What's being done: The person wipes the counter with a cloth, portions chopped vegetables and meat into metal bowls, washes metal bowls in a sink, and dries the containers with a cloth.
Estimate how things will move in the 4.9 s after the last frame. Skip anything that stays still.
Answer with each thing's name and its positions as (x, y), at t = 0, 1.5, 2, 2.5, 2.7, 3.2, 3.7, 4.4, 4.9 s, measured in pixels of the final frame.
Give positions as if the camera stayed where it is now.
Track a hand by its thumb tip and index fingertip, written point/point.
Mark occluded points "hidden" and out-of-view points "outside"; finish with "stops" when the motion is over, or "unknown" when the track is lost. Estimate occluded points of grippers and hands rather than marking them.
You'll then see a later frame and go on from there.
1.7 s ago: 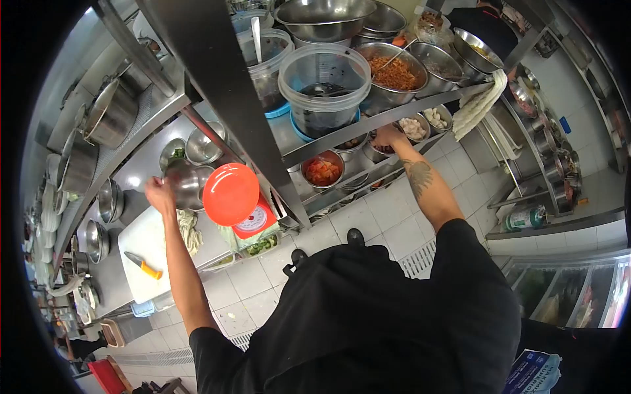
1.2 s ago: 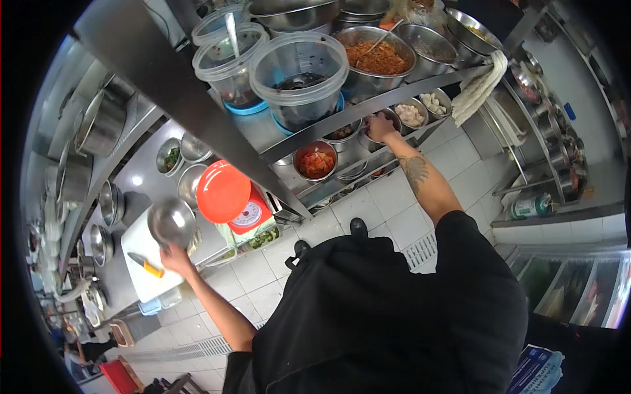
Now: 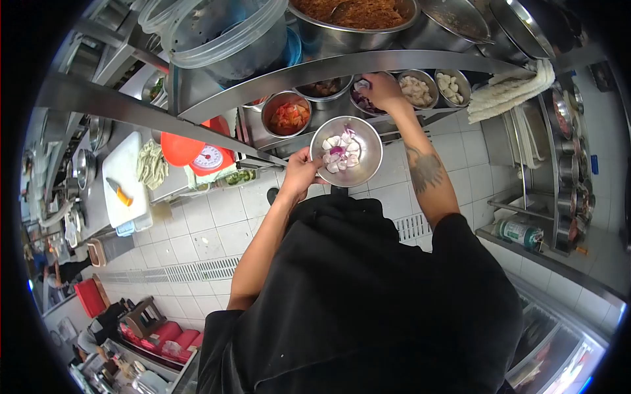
steel mixing bowl: (346, 151) (346, 159) (337, 159) (335, 160) (327, 162) (305, 178) (310, 177) stops
steel canister of red onion: (370, 96) (370, 96) (370, 96) (370, 96) (370, 96) (373, 90) (398, 154) (374, 178) (374, 179)
left hand: (326, 157)/(327, 155) (323, 165)/(327, 160) (315, 168)/(317, 164) (313, 168)/(316, 164) (304, 171)/(308, 166) (283, 188)/(287, 185) (289, 186)/(294, 181) stops
right hand: (362, 90)/(363, 83) (371, 92)/(374, 85) (368, 93)/(368, 87) (340, 142)/(340, 132) (360, 123)/(368, 112) (360, 100)/(382, 101) (372, 189)/(399, 184) (355, 207)/(375, 209) (351, 209)/(373, 212)

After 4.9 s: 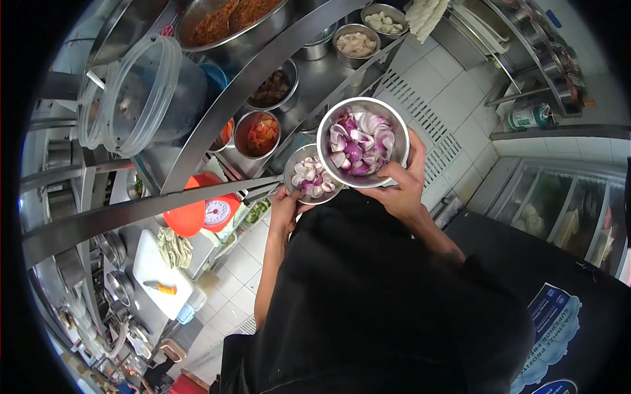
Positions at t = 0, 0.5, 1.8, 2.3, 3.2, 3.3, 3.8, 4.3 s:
steel mixing bowl: (313, 175) (308, 179) (297, 181) (264, 233) (230, 296) (226, 290) (318, 118) (327, 68)
steel canister of red onion: (362, 142) (351, 134) (366, 118) (252, 251) (185, 250) stops
left hand: (300, 191)/(303, 184) (299, 193)/(301, 185) (290, 195)/(290, 187) (254, 234)/(255, 225) (249, 291)/(248, 289) (247, 283)/(246, 280) (269, 170)/(272, 170) (275, 95)/(279, 93)
right hand: (358, 181)/(378, 172) (349, 177)/(372, 162) (357, 163)/(382, 154) (278, 271)/(270, 252) (232, 262)/(218, 248) (249, 248)/(240, 236) (358, 107)/(356, 99) (350, 62)/(353, 58)

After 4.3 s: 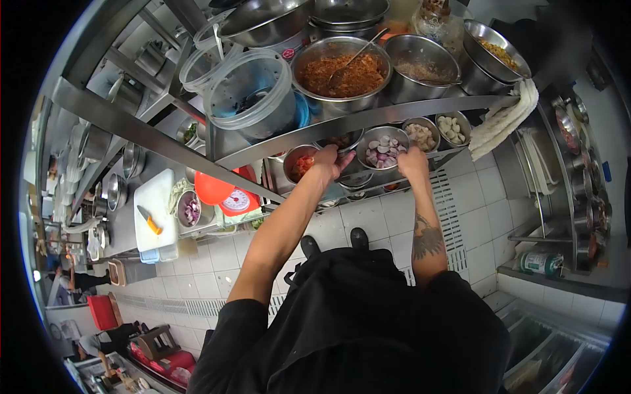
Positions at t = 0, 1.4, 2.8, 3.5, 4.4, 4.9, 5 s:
steel mixing bowl: (384, 148) (282, 175) hidden hidden hidden hidden hidden
steel bowl of browned meat: (341, 139) (156, 245) (125, 227) stops
steel canister for green vegetables: hidden hidden (122, 212) (157, 206) (119, 182) (158, 165) (161, 163)
steel mixing bowl: (198, 165) (198, 165) (129, 177) (121, 204) (146, 202) (156, 203) (156, 203)
left hand: (336, 144)/(340, 144) (159, 259)/(163, 259) (115, 216)/(125, 221) (115, 213)/(111, 207) (133, 212)/(134, 204) (131, 228)/(133, 224) (127, 235)/(130, 235)
right hand: (406, 151)/(410, 148) (222, 261)/(224, 258) (127, 196)/(123, 193) (154, 216)/(162, 206) (126, 192)/(111, 178) (158, 173)/(164, 170) (162, 170)/(168, 170)

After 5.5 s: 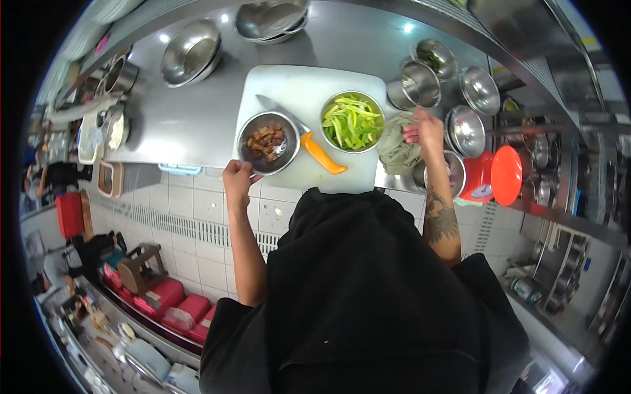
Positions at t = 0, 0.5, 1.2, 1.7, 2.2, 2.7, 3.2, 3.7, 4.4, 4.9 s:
steel canister for green vegetables: (416, 86) (416, 86) (416, 86) (416, 86) (416, 86) (416, 86) (423, 89) (479, 142) (451, 176) (451, 176)
left hand: (250, 163)/(245, 168) (251, 157)/(245, 157) (239, 166)/(237, 171) (231, 180)/(231, 183) (230, 177)/(230, 180) (230, 173)/(228, 176) (224, 172)/(223, 174) (264, 145)/(261, 145) (237, 134)/(228, 130) (243, 168)/(239, 173)
right hand: (419, 107)/(413, 115) (343, 134)/(353, 104) (413, 78)/(415, 64) (381, 97)/(387, 83) (361, 119)/(359, 108) (427, 75)/(427, 67) (424, 113)/(431, 103) (470, 175)/(479, 173) (455, 205)/(471, 196) (351, 158)/(355, 145)

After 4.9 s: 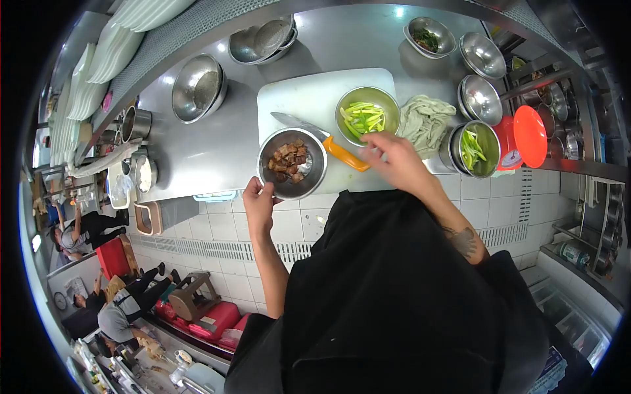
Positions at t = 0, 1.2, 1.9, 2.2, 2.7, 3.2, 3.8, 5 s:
steel bowl of browned meat: (292, 164) (586, 175) (580, 161) stops
steel canister for tomatoes: hidden (563, 162) (563, 162) (562, 158) (559, 151) (574, 215) (560, 228) (565, 207)
small steel bowl: (430, 36) (430, 36) (430, 36) (430, 36) (430, 36) (430, 36) (430, 36) (476, 59)
left hand: (272, 183)/(269, 189) (536, 200)/(534, 198) (542, 206)/(538, 202) (542, 209)/(538, 204) (501, 186)/(494, 187) (576, 214)/(573, 205) (474, 79)/(468, 75) (510, 84)/(507, 77)
right hand: (370, 152)/(371, 139) (586, 184)/(584, 186) (567, 139)/(566, 135) (558, 128)/(557, 123) (570, 149)/(569, 144) (582, 219)/(581, 220) (570, 216)/(569, 201) (578, 214)/(572, 196)

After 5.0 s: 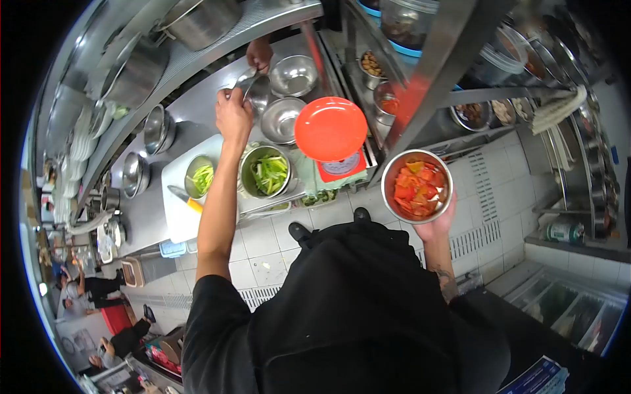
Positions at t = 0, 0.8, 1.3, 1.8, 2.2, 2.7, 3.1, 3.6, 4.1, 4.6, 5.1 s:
steel canister for tomatoes: (417, 186) (475, 189) (499, 214) (403, 200) (227, 120) (230, 127) stops
small steel bowl: (252, 93) (418, 194) (450, 167) (348, 205) (238, 240) (179, 230) (178, 219) stops
steel mixing bowl: (294, 76) (294, 76) (294, 76) (294, 76) (294, 76) (294, 76) (293, 75) (239, 145) (328, 196) (398, 206) (389, 209)
steel canister for red vegetable strips: (385, 101) (385, 101) (385, 101) hidden hidden hidden hidden hidden hidden (464, 137) (435, 186)
left hand: (246, 103)/(239, 100) (396, 191)/(387, 188) (434, 176)/(428, 173) (327, 211)/(322, 211) (227, 262)/(224, 263) (182, 245)/(181, 250) (193, 226)/(197, 224) (224, 153)/(221, 138) (298, 193)/(307, 178) (374, 196)/(384, 187) (363, 199)/(381, 182)
right hand: (454, 185)/(428, 166) (476, 208)/(499, 162) (520, 234)/(514, 206) (434, 165)/(397, 155) (237, 88)/(228, 102) (239, 113)/(245, 107) (289, 99)/(284, 95) (255, 135)/(261, 122) (420, 109)/(419, 114) (468, 152)/(486, 118) (434, 201)/(438, 187)

